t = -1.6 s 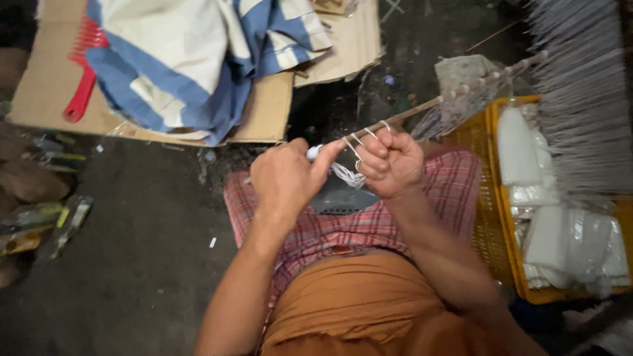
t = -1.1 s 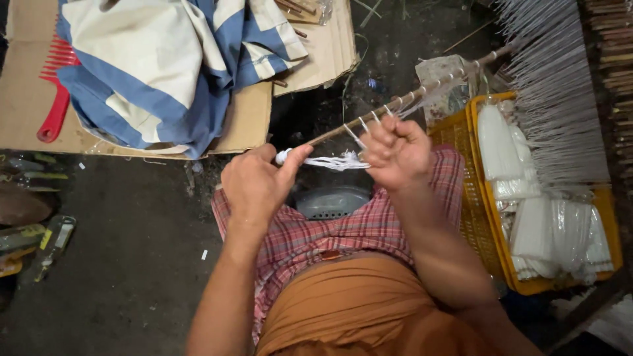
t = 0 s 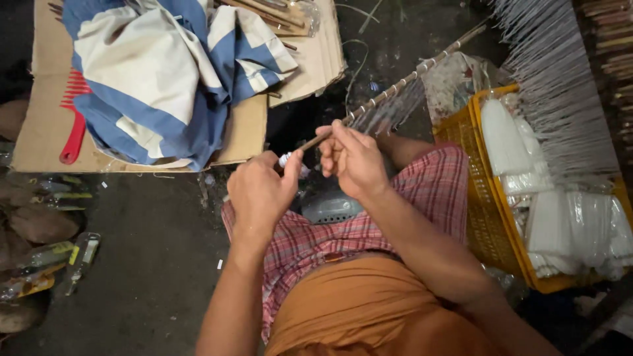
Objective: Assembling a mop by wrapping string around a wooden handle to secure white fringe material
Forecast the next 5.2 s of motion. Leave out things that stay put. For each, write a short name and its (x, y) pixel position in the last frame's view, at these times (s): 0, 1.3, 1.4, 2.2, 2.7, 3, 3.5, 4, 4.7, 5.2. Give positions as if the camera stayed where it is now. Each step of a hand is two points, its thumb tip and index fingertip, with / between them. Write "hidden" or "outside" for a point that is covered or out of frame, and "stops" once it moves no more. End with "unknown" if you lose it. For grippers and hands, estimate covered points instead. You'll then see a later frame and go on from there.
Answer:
wooden stick with spaced strings: (386, 95) (377, 101) (376, 100) (376, 104) (379, 105) (387, 111) (394, 103) (391, 83) (379, 65) (393, 82)
small white string bundle: (291, 162) (300, 171) (302, 169) (287, 167) (293, 166) (298, 168) (295, 168) (291, 167) (287, 152) (295, 156)
left hand: (297, 155)/(277, 171) (287, 162)/(275, 181) (287, 163)/(276, 181) (295, 161)/(276, 182) (289, 168)/(278, 182) (297, 166)/(282, 181) (301, 160)/(282, 177) (288, 147)/(274, 166) (283, 131)/(270, 142) (299, 153)/(291, 137)
right hand: (335, 122)/(319, 130) (314, 162)/(314, 157) (321, 150)/(319, 153) (321, 150)/(319, 148) (335, 144)/(324, 138) (352, 151)/(342, 156) (374, 139)/(370, 142) (367, 151)/(363, 158) (352, 168)/(350, 170) (312, 139)/(314, 151)

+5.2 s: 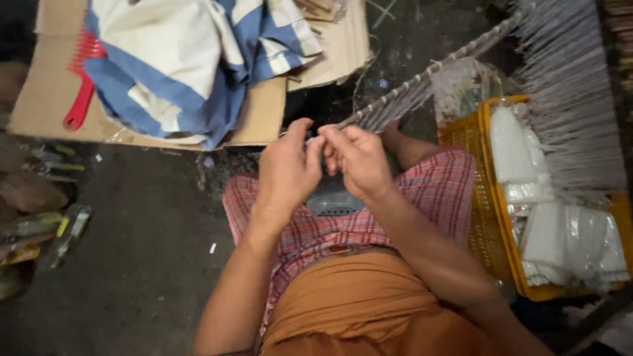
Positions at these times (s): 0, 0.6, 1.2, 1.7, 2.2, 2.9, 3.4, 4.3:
wooden stick with spaced strings: (420, 77) (418, 87) (424, 83) (419, 82) (421, 80) (419, 61) (424, 66) (432, 78)
small white string bundle: (313, 143) (318, 155) (328, 156) (325, 156) (326, 157) (319, 156) (319, 148) (325, 154)
left hand: (317, 141)/(310, 124) (309, 151)/(321, 133) (310, 151)/(323, 140) (307, 150)/(315, 142) (304, 151)/(313, 141) (299, 139)/(309, 128) (308, 143)/(317, 133) (315, 147)/(325, 137)
right hand: (329, 129)/(330, 141) (324, 155)/(322, 144) (345, 136)/(343, 144) (357, 132)/(353, 142) (353, 141)/(348, 133) (354, 180)/(354, 181) (345, 148)/(347, 118) (338, 146)/(339, 147)

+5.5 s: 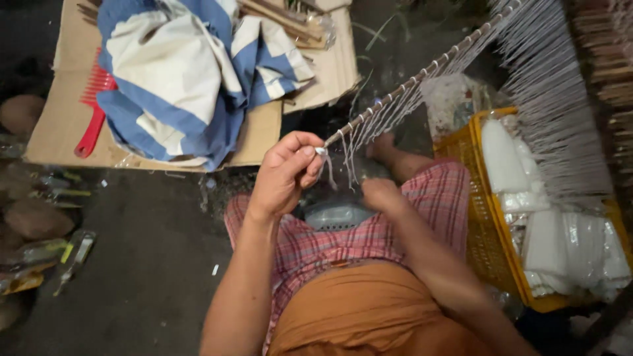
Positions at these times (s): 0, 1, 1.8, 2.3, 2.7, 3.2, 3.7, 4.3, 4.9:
wooden stick with spaced strings: (423, 73) (434, 83) outside outside outside outside outside outside outside
small white string bundle: (324, 160) (366, 151) (302, 191) (321, 192) (305, 193) (314, 193) (307, 193) (306, 193) (313, 197)
left hand: (314, 148)/(321, 140) (364, 159)/(363, 159) (303, 177)/(303, 181) (303, 181)/(300, 183) (299, 182)/(298, 188) (299, 183)/(295, 186) (298, 183)/(297, 186) (297, 183)/(295, 188) (300, 190)/(299, 193)
right hand: (361, 193)/(364, 191) (383, 134)/(381, 137) unknown

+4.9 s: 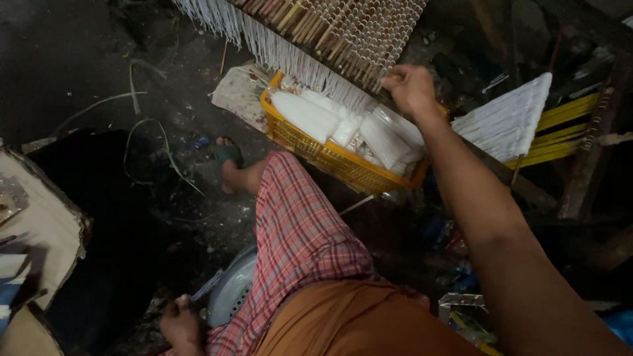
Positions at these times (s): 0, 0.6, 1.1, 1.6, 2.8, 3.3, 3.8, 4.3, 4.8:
long bare wooden stick: hidden hidden outside (50, 187) (201, 259) (253, 225) (196, 297) outside (551, 88)
stick with dense white fringe: (509, 121) (509, 121) (509, 121) (509, 121) (509, 121) (509, 121) (509, 121) (509, 121) (504, 136)
small white string bundle: (205, 287) hidden hidden hidden (112, 338) (171, 259) (158, 307) (524, 84) (566, 94)
left hand: (184, 296)/(188, 298) (182, 282)/(187, 285) (179, 283)/(184, 286) (165, 302)/(171, 301) (93, 342)/(107, 338) (181, 275)/(168, 260) (188, 288)/(189, 297) (251, 260)/(257, 259) (249, 266)/(253, 262)
right hand: (381, 80)/(389, 72) (298, 122)/(303, 112) outside (140, 188)/(142, 187) (185, 267)/(190, 264) (221, 252)/(211, 239) (274, 274)/(262, 265) (560, 103)/(561, 108) (514, 171)/(514, 175)

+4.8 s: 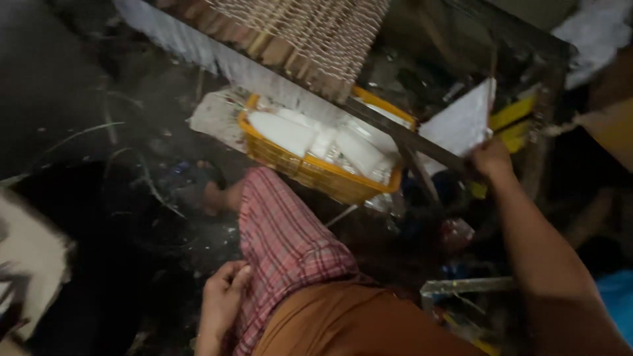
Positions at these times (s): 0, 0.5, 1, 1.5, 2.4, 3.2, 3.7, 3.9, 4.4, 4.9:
long bare wooden stick: (494, 74) (583, 42) (328, 56) (140, 196) (141, 175) (141, 174) (177, 131) (190, 149) (235, 249) (226, 259)
stick with dense white fringe: (463, 121) (477, 42) (242, 181) (205, 305) (208, 293) (212, 292) (263, 248) (267, 252) (284, 274) (281, 284)
small white string bundle: (497, 71) (538, 73) (344, 137) (270, 222) (261, 216) (261, 213) (300, 192) (298, 201) (316, 214) (309, 223)
thick white string bundle: hidden hidden hidden hidden (101, 351) outside outside outside outside outside
left hand: (248, 270)/(251, 267) (240, 272)/(244, 268) (144, 294)/(117, 271) outside (122, 344)/(87, 335) (126, 339)/(51, 355) outside outside outside outside
right hand: (477, 150)/(478, 155) (492, 95)/(510, 94) (345, 166)/(343, 149) (285, 232)/(299, 236) (276, 228)/(274, 228) (278, 225)/(280, 227) (312, 205)/(307, 201) (312, 213)/(307, 207) (321, 229)/(331, 230) (316, 236)/(330, 233)

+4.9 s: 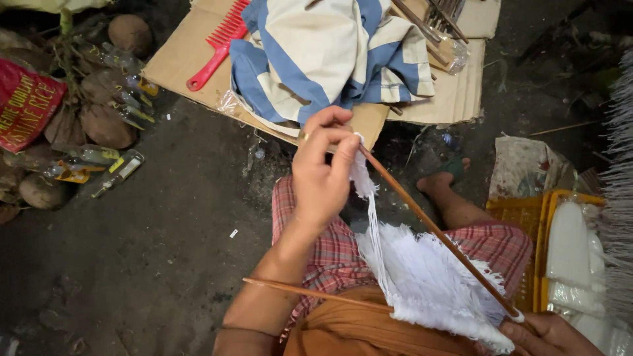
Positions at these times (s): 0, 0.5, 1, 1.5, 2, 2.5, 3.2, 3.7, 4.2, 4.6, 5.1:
long bare wooden stick: (435, 229) (434, 204) (536, 171) outside outside outside outside outside (462, 178) (417, 170) (418, 177)
stick with dense white fringe: (430, 292) (424, 279) (476, 285) outside outside outside outside hidden hidden hidden hidden
thick white string bundle: (362, 168) (427, 186) (530, 281) outside outside outside outside (501, 170) (479, 191) (426, 171) (415, 182)
left hand: (354, 138)/(352, 139) (421, 181)/(422, 187) (437, 265)/(449, 258) (427, 227)/(426, 227) (415, 221)/(416, 219) (416, 223)/(417, 222) (455, 248)/(458, 240) (461, 225)/(463, 227) (323, 205)/(325, 196) (423, 175)/(401, 178) (412, 182)/(404, 174)
right hand: (502, 327)/(514, 346) (496, 311)/(506, 330) (563, 336)/outside outside outside outside outside (545, 197)/(523, 189) (601, 160)/(625, 150) (554, 164)/(564, 169) (424, 179)/(421, 169)

